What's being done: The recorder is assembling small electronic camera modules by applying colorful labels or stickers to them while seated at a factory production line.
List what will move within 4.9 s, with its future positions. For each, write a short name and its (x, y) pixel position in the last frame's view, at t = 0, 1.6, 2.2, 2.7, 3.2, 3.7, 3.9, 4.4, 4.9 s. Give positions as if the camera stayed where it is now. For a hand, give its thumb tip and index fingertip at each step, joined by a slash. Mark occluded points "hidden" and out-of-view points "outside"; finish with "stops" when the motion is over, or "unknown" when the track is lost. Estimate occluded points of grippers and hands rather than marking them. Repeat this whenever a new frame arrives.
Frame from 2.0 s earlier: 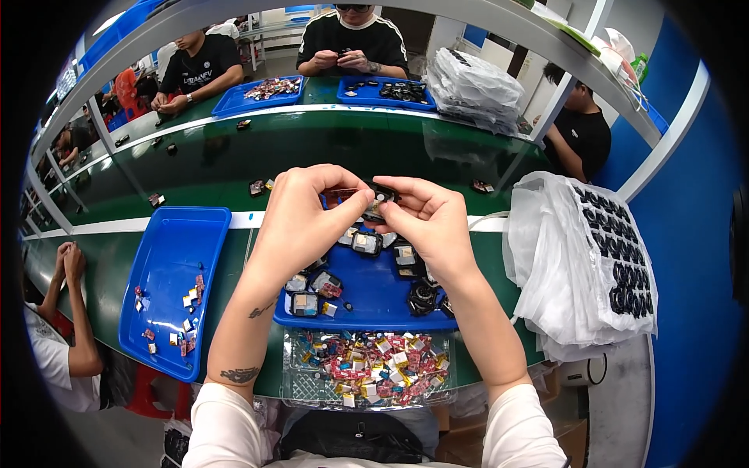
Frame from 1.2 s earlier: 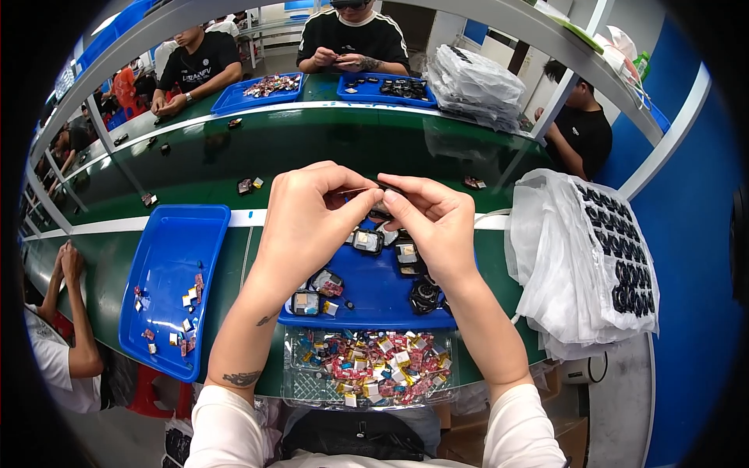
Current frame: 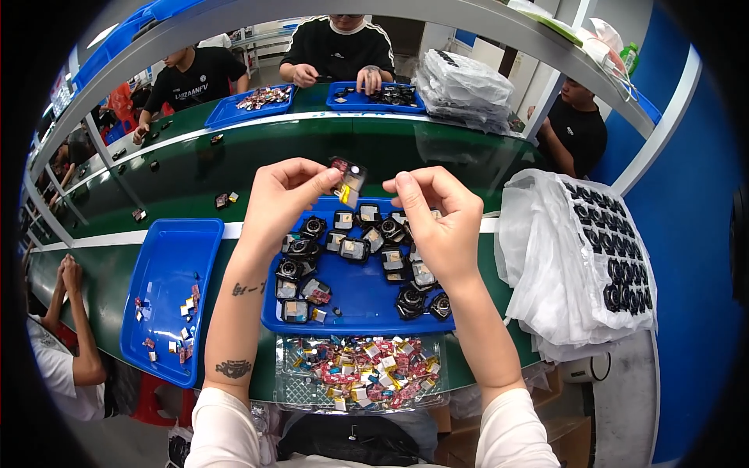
red circuit board with battery: (342, 175) hidden hidden (365, 183) stops
red circuit board with battery: hidden (363, 225) (365, 206) (372, 206) (357, 206) (326, 209) (327, 208) (325, 208) (306, 200)
left hand: (336, 172)/(334, 179) (362, 213)/(337, 200) (338, 196)/(345, 194) (339, 201)/(340, 201) (353, 215)/(339, 208) (353, 212)/(352, 212) (354, 208)/(355, 210) (350, 210)/(348, 212) (333, 208)/(331, 210)
right hand: (399, 177)/(401, 193) (362, 225)/(359, 212) (377, 211)/(383, 199) (380, 208)/(390, 194) (372, 217)/(368, 196) (378, 202)/(371, 187) (381, 202)/(375, 200) (374, 204)/(368, 205) (358, 236)/(358, 230)

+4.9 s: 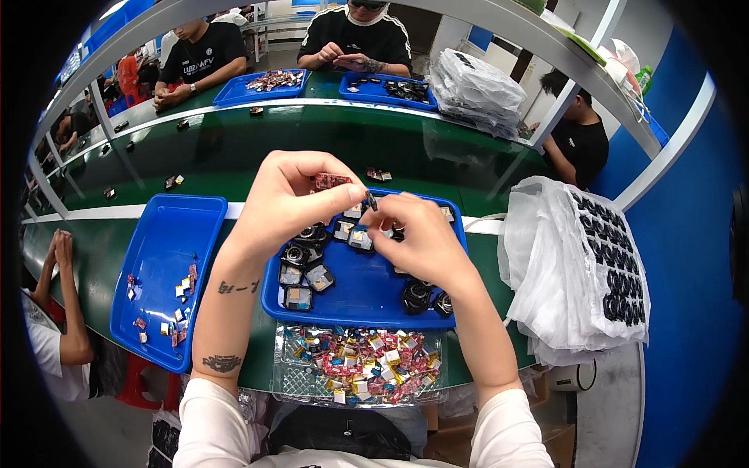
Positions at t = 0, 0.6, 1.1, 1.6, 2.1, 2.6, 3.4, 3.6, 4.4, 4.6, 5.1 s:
black camera housing: (318, 277) (317, 279) (379, 195) (376, 203) (379, 201) (399, 191) (394, 195) (388, 190) (383, 188) stops
red circuit board with battery: (332, 183) (305, 188) (341, 191) (343, 192) (350, 196) (383, 198) (384, 193) (382, 187) stops
left hand: (361, 193)/(357, 195) (361, 201)/(359, 197) (361, 202)/(360, 198) (358, 199)/(357, 194) (364, 199)/(363, 193) (372, 199)/(367, 193) (370, 191)/(344, 177) (367, 189)/(352, 176) (314, 123)/(316, 162) (329, 136)/(321, 180) (356, 166)/(342, 192)
right hand: (374, 226)/(374, 220) (329, 274)/(340, 264) (382, 202)/(376, 177) (374, 208)/(368, 184) (380, 199)/(376, 180) (400, 187)/(400, 171) (388, 200)/(392, 177) (386, 192)/(388, 172) (419, 159)/(425, 166) (316, 319)/(309, 303) (317, 337)/(306, 331)

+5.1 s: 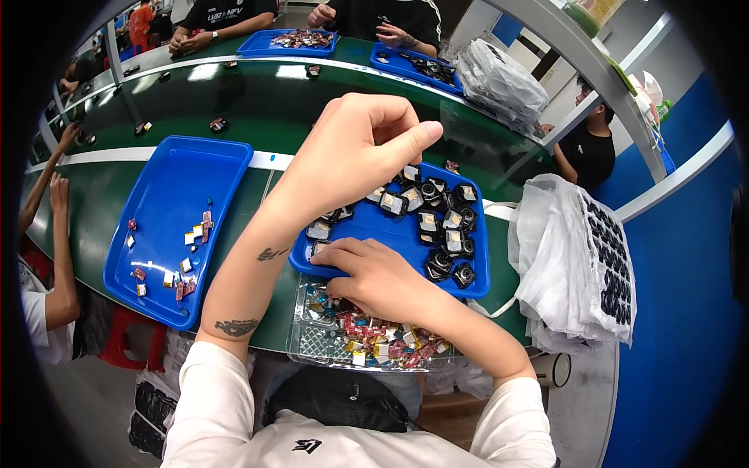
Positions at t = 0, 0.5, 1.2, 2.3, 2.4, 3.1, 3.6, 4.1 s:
red circuit board with battery: hidden (426, 239) (429, 159) (431, 167) (448, 161) (419, 173) (413, 160) (406, 149)
left hand: (435, 129)/(411, 150) (435, 231)/(448, 213) (423, 159)/(413, 140) (418, 164)/(421, 155) (429, 163)/(427, 156) (444, 188)/(443, 178) (439, 172)/(431, 174) (443, 165)/(434, 168)
right hand: (342, 294)/(332, 288) (446, 240)/(446, 223) (446, 157)/(451, 156) (439, 166)/(443, 153) (449, 165)/(454, 156) (473, 168)/(465, 176) (471, 164)/(460, 168) (458, 155)/(448, 167)

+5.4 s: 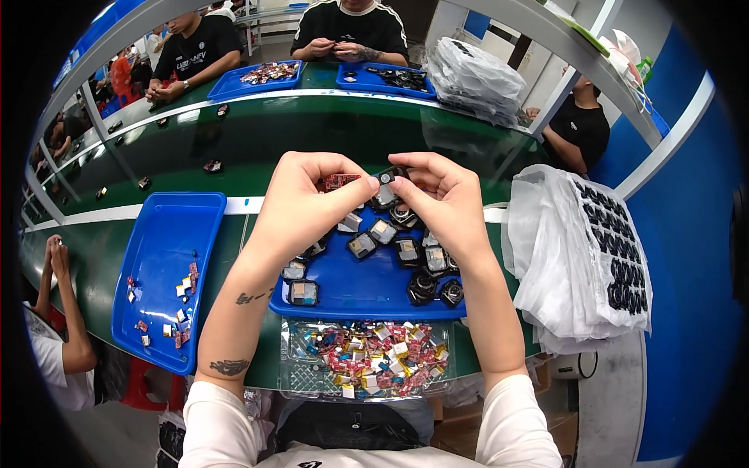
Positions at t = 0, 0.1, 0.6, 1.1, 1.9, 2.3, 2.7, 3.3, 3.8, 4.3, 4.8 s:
black camera housing: (387, 187) (393, 186) (391, 184) (406, 175) (390, 191) (389, 190) (397, 181) (409, 179) (411, 179) (406, 151) (392, 177)
red circuit board with battery: (341, 183) (349, 187) (358, 172) (343, 151) (349, 190) (346, 187) (363, 187) (405, 187) (403, 177) (403, 156) (394, 177)
left hand: (374, 184)/(373, 189) (374, 181)/(371, 185) (362, 168)/(361, 175) (345, 151)/(340, 163) (371, 187)/(373, 192) (373, 185)/(372, 188) (382, 188)/(376, 192) (390, 195)/(386, 193) (385, 181)/(382, 172) (341, 146)/(348, 145) (352, 140)/(357, 145)
right hand: (392, 183)/(390, 162) (396, 181)/(392, 158) (398, 180)/(396, 160) (409, 171)/(409, 152) (390, 188)/(388, 166) (387, 190)/(385, 168) (396, 180)/(395, 167) (412, 171)/(411, 157) (401, 184)/(405, 166) (406, 146)/(408, 145) (335, 251)/(336, 245)

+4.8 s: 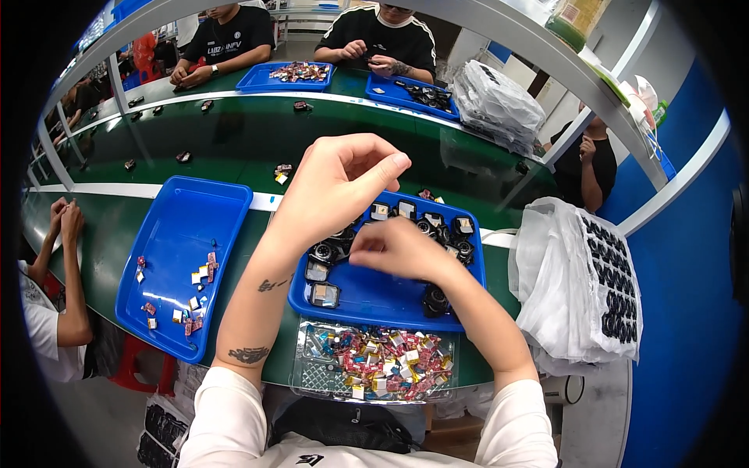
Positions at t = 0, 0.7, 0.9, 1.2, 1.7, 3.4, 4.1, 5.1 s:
black camera housing: (324, 295) (433, 183) (425, 183) (479, 173) (475, 194) (489, 222) (490, 224) (438, 211)
red circuit board with battery: hidden hidden hidden hidden hidden (428, 195) (399, 215) (399, 211)
left hand: (401, 160)/(402, 164) (404, 183)/(389, 172) (409, 190)/(399, 191) (377, 238)/(384, 224) (346, 371)/(344, 340) (419, 208)/(443, 180) (426, 214)/(422, 212) (422, 205)/(418, 208)
right hand: (358, 259)/(358, 252) (428, 189)/(427, 171) (419, 195)/(423, 179) (476, 173)/(474, 166) (469, 180)/(464, 173) (445, 216)/(449, 215) (451, 214)/(447, 209) (431, 207)/(418, 183)

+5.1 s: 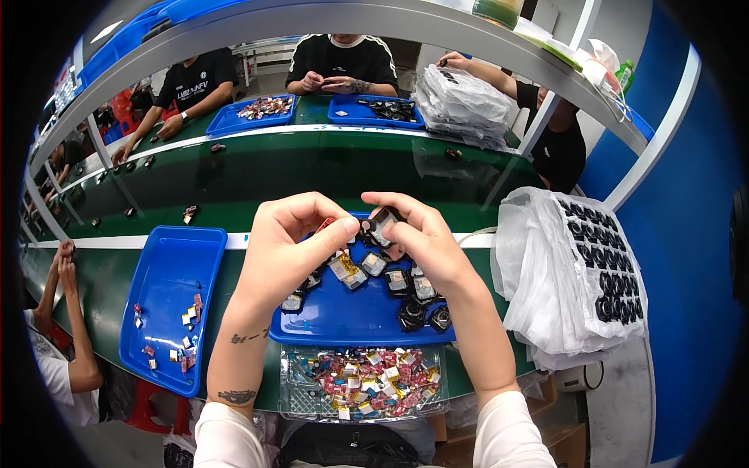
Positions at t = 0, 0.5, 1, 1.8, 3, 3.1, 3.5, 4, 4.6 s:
black camera housing: (384, 226) (375, 222) (373, 220) (398, 218) (397, 204) hidden hidden hidden (396, 204)
red circuit board with battery: (334, 234) (334, 234) (339, 230) (386, 224) (402, 208) hidden hidden hidden (400, 205)
red circuit board with battery: hidden hidden hidden hidden hidden hidden (346, 366) (377, 322) (403, 238)
left hand: (354, 224)/(354, 228) (361, 222)/(360, 220) (360, 221)/(360, 218) (378, 233)/(377, 231) (405, 198)/(393, 191) (403, 199)/(391, 196) (349, 365)/(339, 355) (356, 322)/(354, 315) (377, 254)/(385, 235)
right hand: (378, 223)/(365, 201) (376, 223)/(365, 198) (373, 227)/(363, 201) (395, 215)/(396, 196) (494, 230)/(480, 191) (486, 234)/(468, 206) (390, 259)/(380, 235) (375, 274)/(355, 246) (402, 244)/(397, 244)

